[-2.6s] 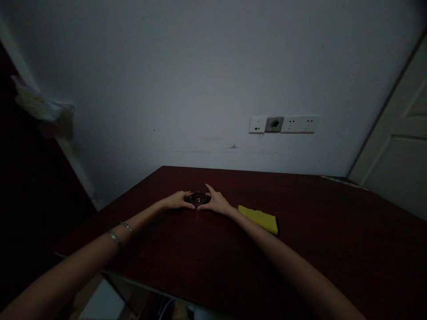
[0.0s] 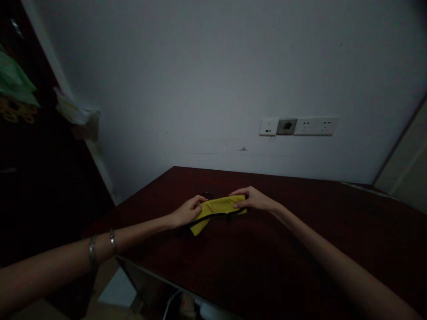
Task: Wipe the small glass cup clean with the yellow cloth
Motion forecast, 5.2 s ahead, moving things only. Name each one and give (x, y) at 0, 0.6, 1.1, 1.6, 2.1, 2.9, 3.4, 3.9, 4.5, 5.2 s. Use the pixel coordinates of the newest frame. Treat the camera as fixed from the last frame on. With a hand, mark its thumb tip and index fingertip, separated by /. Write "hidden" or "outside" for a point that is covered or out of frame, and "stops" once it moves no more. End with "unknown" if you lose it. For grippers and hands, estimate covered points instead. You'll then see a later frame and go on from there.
small glass cup: (208, 196) (208, 196) (208, 196) (207, 197) (210, 197) (274, 204) (274, 206) (272, 207) (273, 207) (272, 210)
yellow cloth with black trim: (219, 209) (204, 203) (205, 201) (208, 202) (210, 204) (280, 213) (280, 216) (276, 217) stops
left hand: (205, 208)/(208, 203) (189, 210)/(188, 208) (193, 202)/(192, 187) unknown
right hand: (234, 206)/(228, 198) (225, 199)/(220, 197) (221, 195)/(214, 190) (217, 187)/(214, 185) (220, 189)/(214, 186) (288, 196)/(276, 191) (286, 198)/(274, 193) (282, 198)/(271, 194) stops

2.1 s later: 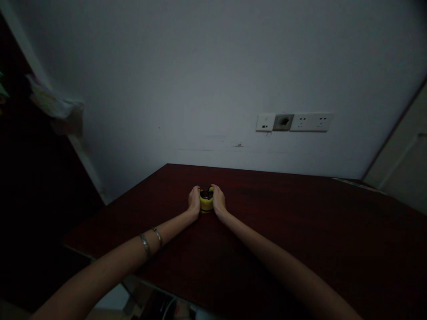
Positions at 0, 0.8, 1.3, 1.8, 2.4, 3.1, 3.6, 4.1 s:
small glass cup: (206, 196) (273, 202) (273, 204) (271, 205) (273, 205) (272, 209) stops
yellow cloth with black trim: (207, 204) (270, 211) (269, 213) (266, 215) (267, 215) (265, 216) (263, 214) (283, 195)
left hand: (197, 187)/(202, 188) (260, 190)/(265, 191) (261, 192)/(265, 193) (259, 193)/(263, 195) (260, 194)/(264, 196) (257, 196)/(260, 196) (245, 192)/(249, 194) (274, 166)/(273, 162)
right hand: (217, 188)/(211, 184) (288, 194)/(274, 188) (286, 196)/(272, 190) (281, 196)/(269, 192) (280, 197)/(270, 193) (278, 196)/(269, 193) (283, 220)/(277, 214) (295, 188)/(293, 188)

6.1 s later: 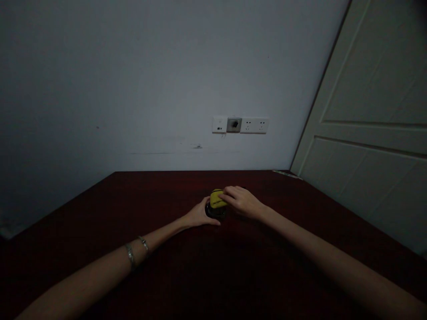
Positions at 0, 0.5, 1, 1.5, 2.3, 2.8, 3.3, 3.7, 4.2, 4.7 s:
small glass cup: (215, 208) (214, 209) (216, 189) (216, 187) (213, 178) (216, 177) (211, 171) (217, 172) (217, 178) (209, 179)
yellow cloth with black trim: (219, 199) (223, 190) (228, 174) (222, 181) (216, 177) (220, 181) (228, 167) (241, 165) (232, 169) (225, 167)
left hand: (219, 225)/(216, 198) (218, 222)/(215, 203) (223, 200)/(215, 183) (226, 198)/(215, 182) (219, 191)/(211, 171) (223, 192)/(213, 170) (221, 183)/(208, 166) (222, 181)/(215, 168) (215, 179)/(219, 174) (200, 169)/(215, 174)
right hand: (227, 202)/(220, 196) (232, 196)/(223, 186) (238, 180)/(227, 171) (228, 192)/(217, 192) (224, 189)/(216, 187) (222, 182)/(216, 185) (235, 168)/(227, 162) (243, 166)/(241, 158) (237, 173)/(231, 162) (233, 175)/(222, 165)

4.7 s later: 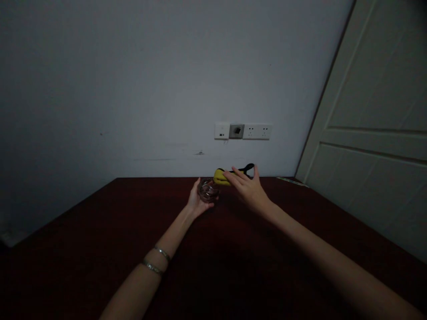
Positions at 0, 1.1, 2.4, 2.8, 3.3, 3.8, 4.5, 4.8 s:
small glass cup: (209, 190) (209, 195) (207, 192) (209, 200) (207, 208) (208, 201) (209, 190) (209, 185)
yellow cloth with black trim: (225, 177) (222, 192) (226, 194) (224, 189) (218, 202) (222, 197) (216, 194) (219, 188)
left hand: (201, 179)/(216, 184) (209, 181)/(213, 192) (206, 178)/(213, 185) (211, 185)/(219, 197) (216, 193)/(218, 209) unknown
right hand: (234, 186)/(223, 175) (223, 207)/(208, 199) (234, 199)/(221, 189) (238, 203)/(222, 187) (223, 216)/(209, 213) (222, 212)/(210, 199) (218, 194)/(217, 194) (224, 186)/(219, 182)

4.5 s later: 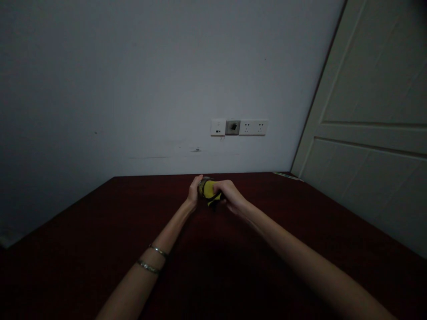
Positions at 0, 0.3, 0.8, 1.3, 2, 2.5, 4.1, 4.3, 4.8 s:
small glass cup: (206, 188) (205, 182) (204, 178) (210, 191) (210, 186) (211, 182) (210, 194) stops
yellow cloth with black trim: (212, 191) (215, 185) (240, 167) (221, 179) (223, 180) (217, 181) (219, 182) (218, 185) (222, 186)
left hand: (202, 175)/(205, 180) (199, 171)/(209, 173) (203, 166)/(215, 175) (215, 175)/(224, 190) (212, 173)/(218, 185) (210, 168)/(214, 178) (215, 179)/(222, 192) (218, 180)/(223, 196) (218, 182)/(223, 195)
right hand: (214, 191)/(214, 191) (219, 183)/(214, 180) (244, 173)/(238, 152) (228, 196)/(213, 193) (226, 195)/(213, 188) (221, 195)/(215, 192) (225, 196)/(209, 194) (225, 200)/(210, 198) (225, 201)/(211, 199)

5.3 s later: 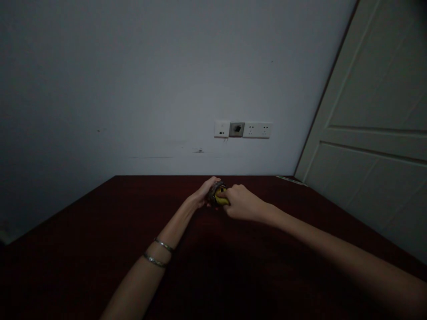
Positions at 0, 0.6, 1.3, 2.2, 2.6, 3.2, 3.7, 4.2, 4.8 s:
small glass cup: (216, 194) (214, 188) (209, 188) (213, 194) (209, 188) (210, 184) (213, 176) (220, 182) (224, 187)
yellow cloth with black trim: (222, 197) (224, 192) (226, 182) (228, 190) (216, 193) (235, 180) (252, 160) (240, 164) (227, 169)
left hand: (220, 179)/(221, 192) (211, 178)/(220, 178) (216, 174)/(223, 188) (217, 180)/(218, 194) (214, 175)/(216, 189) (204, 170)/(215, 177) (206, 169)/(218, 170) (215, 172)/(228, 179) (220, 173)/(236, 185)
right hand: (227, 205)/(220, 207) (229, 192)/(225, 185) (233, 196)/(217, 190) (226, 207)/(214, 195) (219, 199)/(214, 199) (242, 179)/(234, 180) (258, 159)/(247, 157) unknown

